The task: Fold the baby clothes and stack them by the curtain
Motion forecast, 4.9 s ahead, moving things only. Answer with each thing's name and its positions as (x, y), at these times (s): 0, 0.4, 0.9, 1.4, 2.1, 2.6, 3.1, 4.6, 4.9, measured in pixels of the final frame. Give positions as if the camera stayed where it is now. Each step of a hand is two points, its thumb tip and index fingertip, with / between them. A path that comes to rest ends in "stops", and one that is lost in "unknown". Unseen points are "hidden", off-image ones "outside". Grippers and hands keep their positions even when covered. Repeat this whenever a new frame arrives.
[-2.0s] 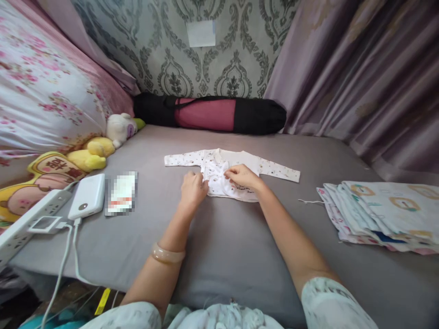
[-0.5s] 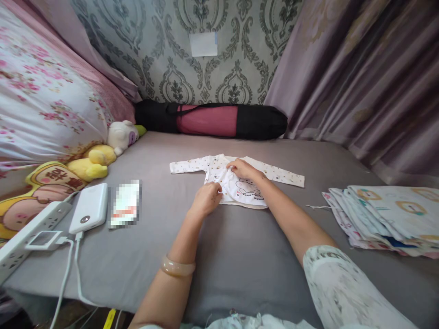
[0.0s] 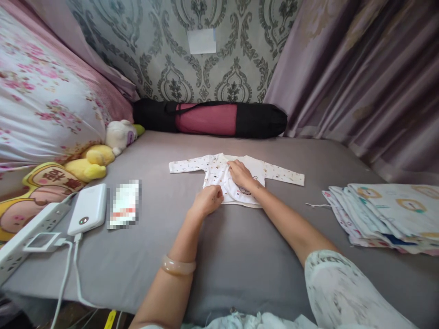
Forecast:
left hand: (221, 197)/(222, 198) (233, 193)/(230, 194) (230, 195)/(231, 186) (230, 195)/(222, 182) (203, 178)/(202, 176) (208, 196)/(198, 198) (205, 184)/(198, 189) (237, 171)/(239, 173) (251, 166)/(255, 164)
right hand: (232, 168)/(227, 164) (240, 178)/(240, 168) (243, 186)/(243, 177) (222, 153)/(220, 154) (234, 165)/(236, 158) (232, 185)/(233, 174) (227, 193)/(226, 181) (297, 176)/(299, 173) (295, 169)/(294, 169)

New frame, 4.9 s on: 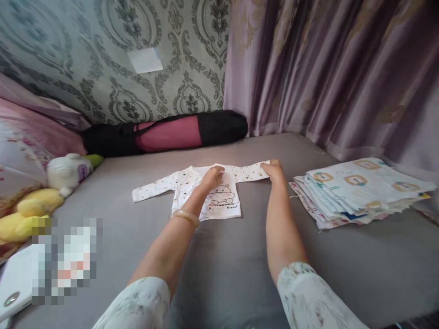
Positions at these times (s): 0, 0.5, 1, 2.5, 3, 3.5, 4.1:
left hand: (221, 174)/(225, 170) (237, 180)/(231, 168) (235, 182)/(232, 170) (199, 188)/(203, 179) (179, 182)/(181, 174) (163, 183)/(165, 177) (149, 184)/(149, 178)
right hand: (262, 167)/(261, 166) (261, 158)/(259, 159) (230, 155)/(229, 158) (218, 174)/(226, 167) (210, 174)/(217, 166) (198, 178)/(201, 171) (189, 181)/(193, 172)

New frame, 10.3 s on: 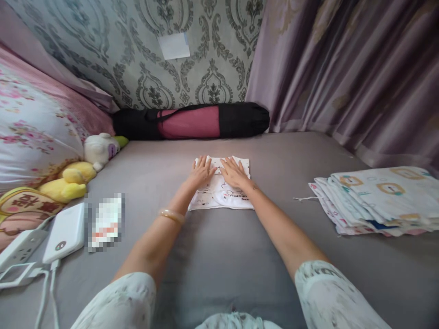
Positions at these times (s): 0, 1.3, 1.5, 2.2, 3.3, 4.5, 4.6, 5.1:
white patterned baby shirt: (221, 184) (221, 184) (221, 184) (221, 182) (225, 203) (225, 183) stops
left hand: (215, 170)/(210, 161) (207, 211)/(208, 197) (201, 212)/(203, 209) (201, 198)/(201, 200) (183, 238)/(203, 230) (199, 174)/(199, 175) (200, 174)/(199, 175) (197, 174)/(195, 173)
right hand: (221, 170)/(221, 162) (238, 208)/(233, 198) (246, 210)/(242, 209) (239, 210)/(240, 200) (270, 230)/(247, 227) (249, 172)/(248, 168) (249, 172)/(249, 168) (250, 173)/(251, 171)

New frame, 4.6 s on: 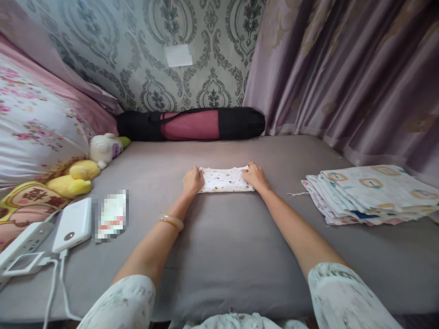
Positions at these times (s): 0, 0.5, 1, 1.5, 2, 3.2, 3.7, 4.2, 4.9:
left hand: (201, 172)/(200, 173) (198, 172)/(196, 172) (218, 174)/(219, 171) (218, 179)/(215, 172) (218, 179)/(215, 172) (214, 177)/(207, 171) (209, 175)/(203, 168) (206, 174)/(202, 168) (196, 173)/(202, 167)
right hand: (247, 170)/(247, 167) (248, 171)/(248, 170) (224, 174)/(221, 167) (222, 181)/(218, 173) (222, 181)/(218, 173) (228, 177)/(231, 170) (234, 174)/(238, 167) (234, 174)/(239, 167) (223, 174)/(225, 166)

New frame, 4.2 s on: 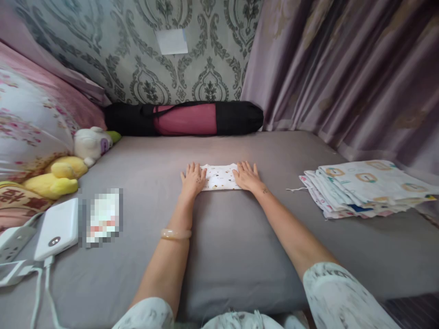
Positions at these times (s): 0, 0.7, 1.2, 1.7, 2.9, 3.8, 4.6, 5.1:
left hand: (205, 170)/(200, 165) (194, 169)/(200, 163) (187, 167)/(192, 163) unknown
right hand: (234, 170)/(238, 163) (223, 170)/(224, 162) (213, 171)/(214, 164) (205, 174)/(207, 166) (201, 171)/(201, 162) (228, 173)/(229, 165) (244, 167)/(239, 168) (243, 167)/(239, 165)

